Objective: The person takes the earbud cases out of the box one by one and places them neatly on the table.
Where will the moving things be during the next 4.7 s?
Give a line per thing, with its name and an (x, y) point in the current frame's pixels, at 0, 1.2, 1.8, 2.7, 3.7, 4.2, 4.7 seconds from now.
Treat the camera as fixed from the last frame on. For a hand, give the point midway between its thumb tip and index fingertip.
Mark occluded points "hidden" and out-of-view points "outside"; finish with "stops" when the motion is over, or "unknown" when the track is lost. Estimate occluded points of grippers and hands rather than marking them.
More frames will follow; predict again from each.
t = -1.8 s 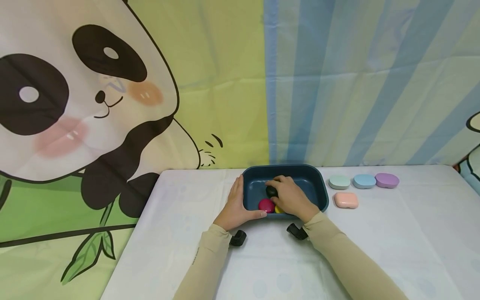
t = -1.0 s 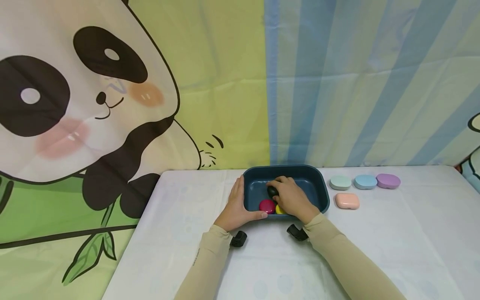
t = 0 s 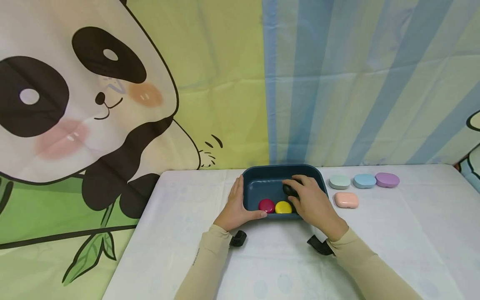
black oval earbud case: (290, 190) (338, 188) (360, 191) (371, 198) stops
right hand: (286, 191) (331, 190) (353, 194) (365, 199) (331, 188) (304, 190) (284, 195)

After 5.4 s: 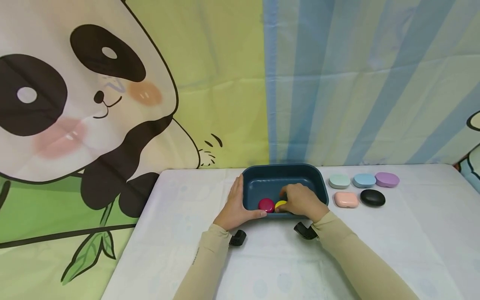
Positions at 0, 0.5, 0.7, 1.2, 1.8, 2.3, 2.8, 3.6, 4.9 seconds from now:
yellow round earbud case: (281, 205) (281, 204) (281, 202) (284, 197) (292, 195) (306, 196) (325, 199) (343, 212) (347, 219)
right hand: (277, 206) (276, 208) (277, 206) (278, 199) (286, 197) (302, 199) (321, 203) (338, 218) (340, 211)

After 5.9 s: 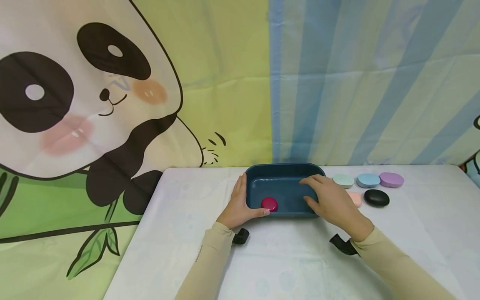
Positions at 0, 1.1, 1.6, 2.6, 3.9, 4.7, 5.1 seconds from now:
magenta round earbud case: (269, 204) (269, 204) (269, 203) (270, 202) (271, 201) (278, 195) (285, 194)
right hand: (301, 193) (267, 198) (265, 202) (266, 204) (265, 203) (272, 198) (280, 197)

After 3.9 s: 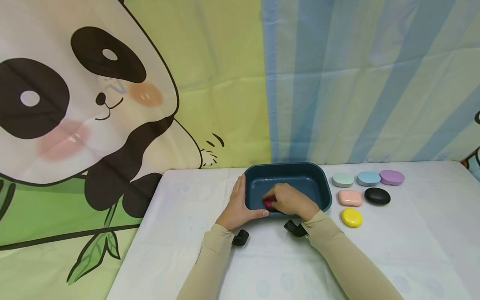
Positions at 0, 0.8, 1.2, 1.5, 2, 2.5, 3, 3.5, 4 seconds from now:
magenta round earbud case: (270, 202) (277, 196) (284, 195) (293, 196) (312, 199) (331, 200) (354, 209) (374, 215) (377, 220)
right hand: (265, 203) (271, 198) (279, 198) (289, 199) (308, 201) (326, 203) (348, 214) (367, 222) (372, 227)

